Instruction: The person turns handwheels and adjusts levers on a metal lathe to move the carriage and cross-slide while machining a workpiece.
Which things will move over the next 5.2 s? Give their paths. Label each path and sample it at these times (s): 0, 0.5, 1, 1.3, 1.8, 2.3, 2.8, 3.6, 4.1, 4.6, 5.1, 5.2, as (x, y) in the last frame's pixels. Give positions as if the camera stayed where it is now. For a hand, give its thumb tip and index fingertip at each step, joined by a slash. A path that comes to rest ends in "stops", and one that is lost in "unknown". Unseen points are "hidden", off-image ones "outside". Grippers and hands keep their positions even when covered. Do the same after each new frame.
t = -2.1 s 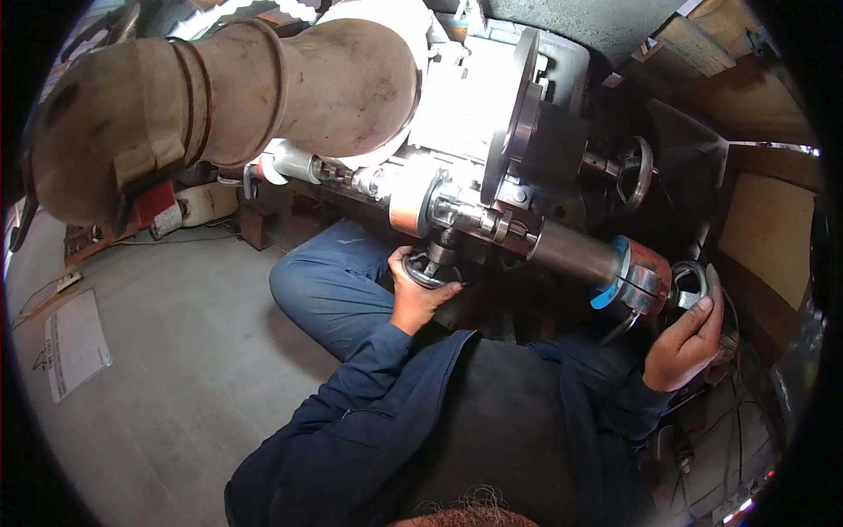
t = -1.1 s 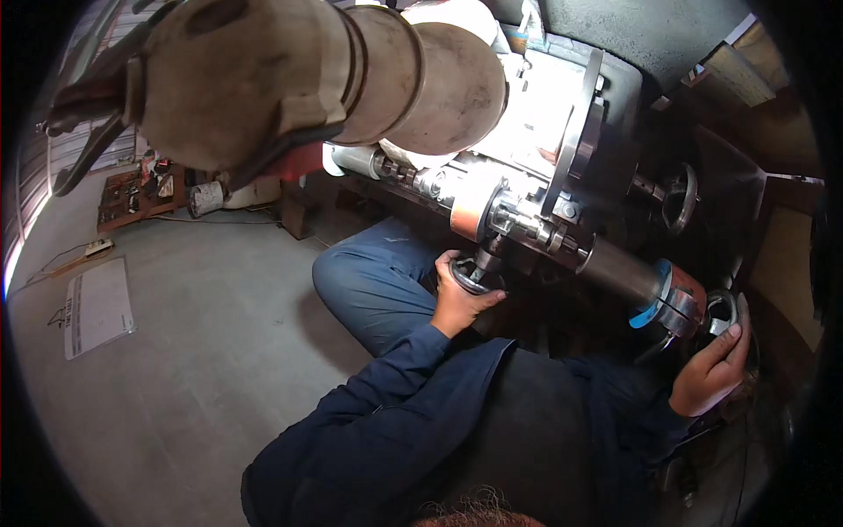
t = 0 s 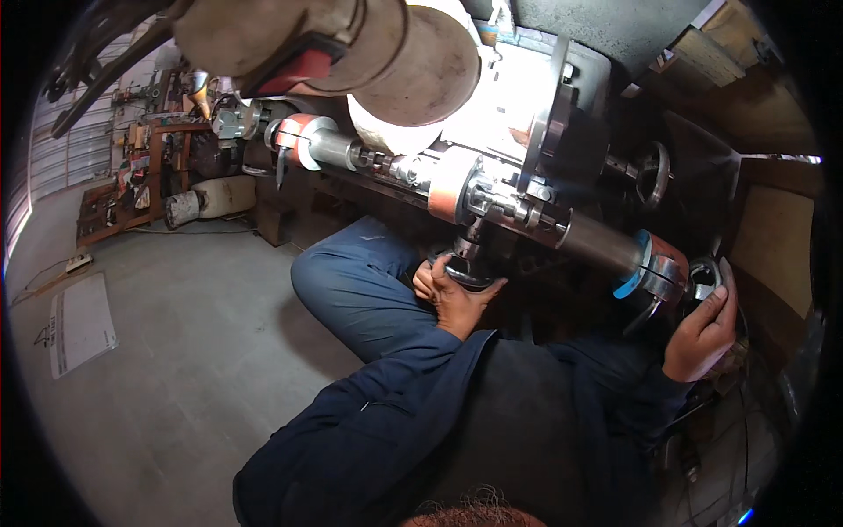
large spoked chrome handwheel: (702, 283) (706, 286) (703, 282) (707, 279) (704, 256) (714, 248) (709, 271) (703, 287) (706, 295) stops
left hand: (501, 281)/(446, 254) (431, 246)/(455, 242) (427, 234)/(477, 245) (429, 230)/(471, 242) (408, 206)/(418, 199) (426, 171)/(433, 170) (450, 208)/(439, 207) (431, 235)/(425, 225) (311, 114)/(299, 95) (317, 114)/(313, 98) (312, 104)/(314, 98) (310, 102)/(310, 99)
right hand: (723, 286)/(723, 260) (725, 287)/(724, 260) (724, 285)/(723, 258) (723, 278)/(724, 253) (726, 253)/(729, 230) (731, 248)/(735, 229) (723, 265)/(726, 243) (726, 303)/(734, 266) (719, 193)/(696, 189) (764, 248)/(741, 219) (775, 248)/(752, 216) (770, 244)/(747, 208)

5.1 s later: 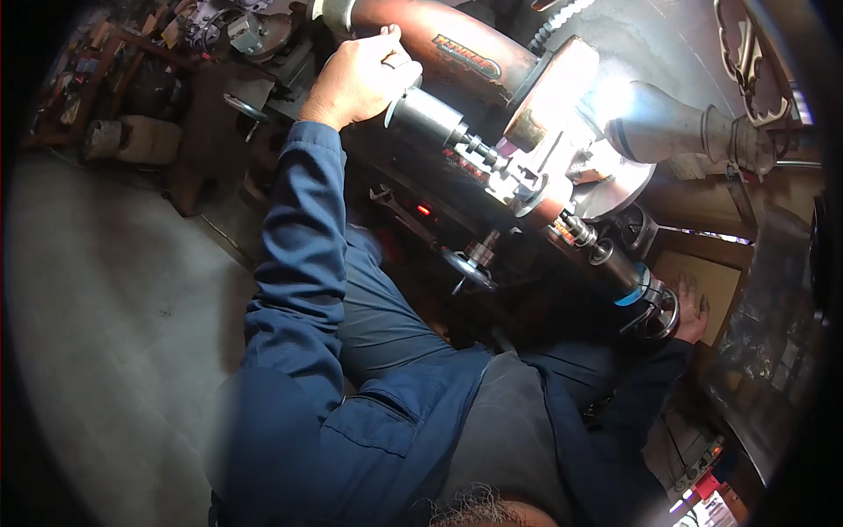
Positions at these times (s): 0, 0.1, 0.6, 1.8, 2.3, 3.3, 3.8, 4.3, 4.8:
left hand: (407, 59)/(402, 53) (410, 56)/(401, 52) (416, 58)/(403, 53) (345, 30)/(367, 48) (336, 33)/(355, 47) (461, 294)/(466, 260) (460, 295)/(464, 262) (456, 296)/(464, 257) (472, 297)/(464, 251)
right hand: (703, 291)/(685, 270) (701, 287)/(683, 264) (694, 307)/(682, 292) (669, 321)/(673, 315) (669, 305)/(670, 303) (674, 279)/(666, 260) (627, 238)/(627, 222) (619, 267)/(611, 264) (683, 339)/(680, 317)

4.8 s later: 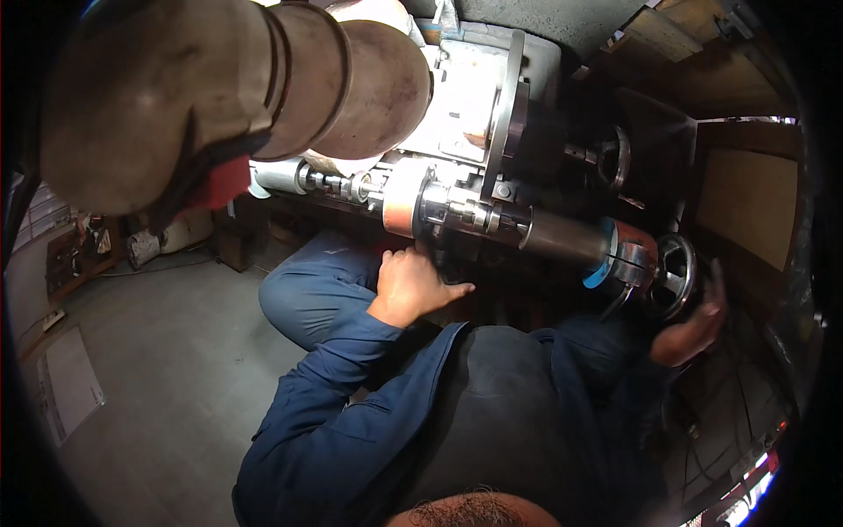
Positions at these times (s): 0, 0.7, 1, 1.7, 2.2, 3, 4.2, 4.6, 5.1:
right hand: (720, 306)/(720, 267) (684, 310)/(706, 275) (690, 302)/(705, 267) (687, 297)/(700, 264) (645, 312)/(666, 287) (638, 315)/(662, 301) (653, 326)/(672, 321) (698, 233)/(697, 231) (701, 281)/(704, 254)

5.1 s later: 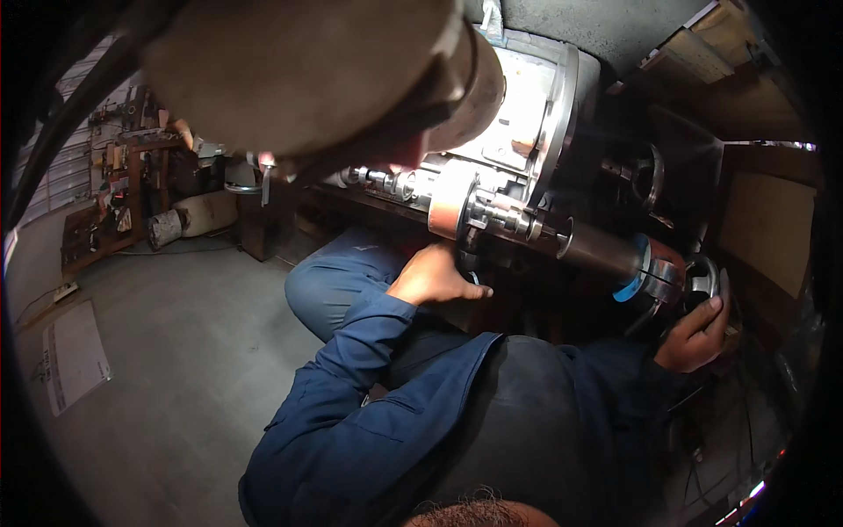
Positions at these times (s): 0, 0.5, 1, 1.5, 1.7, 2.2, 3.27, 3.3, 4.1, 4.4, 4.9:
left hand: (483, 290)/(472, 248) (482, 291)/(467, 242) (484, 284)/(467, 247) (351, 182)/(334, 176) (287, 114)/(284, 117) (361, 254)/(335, 235) (365, 241)/(355, 230) (388, 245)/(376, 231) (478, 250)/(458, 241) (464, 226)/(455, 230) (440, 216)/(434, 208)
right hand: (720, 296)/(724, 270) (668, 322)/(691, 320) (653, 269)/(672, 259) (688, 315)/(713, 303) (660, 326)/(694, 317) (639, 338)/(671, 332) (632, 424)/(634, 443) (632, 423)/(634, 443) (638, 447)/(638, 462) (639, 448)/(639, 462) (668, 427)/(668, 442)

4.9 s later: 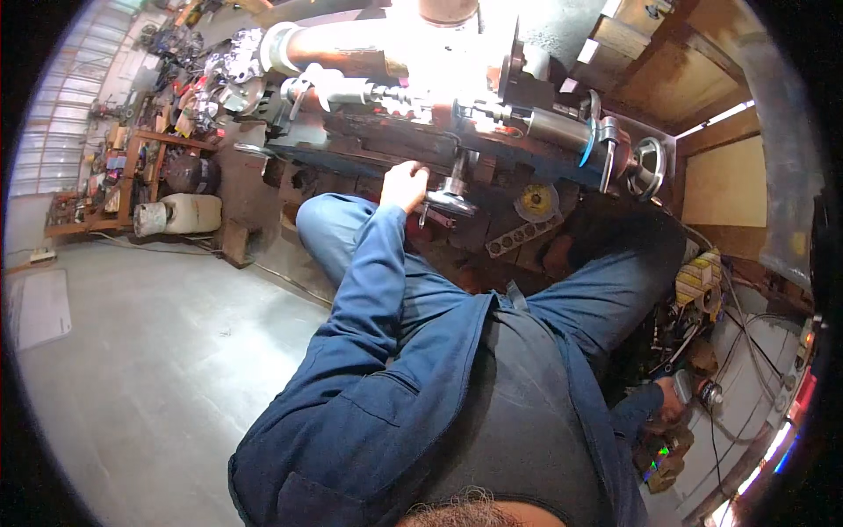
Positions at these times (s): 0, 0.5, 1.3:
left hand: (424, 169)/(419, 170) (471, 213)/(436, 203) (466, 214)/(435, 193)
right hand: (675, 380)/(679, 398) (642, 209)/(666, 191) (625, 188)/(654, 177)

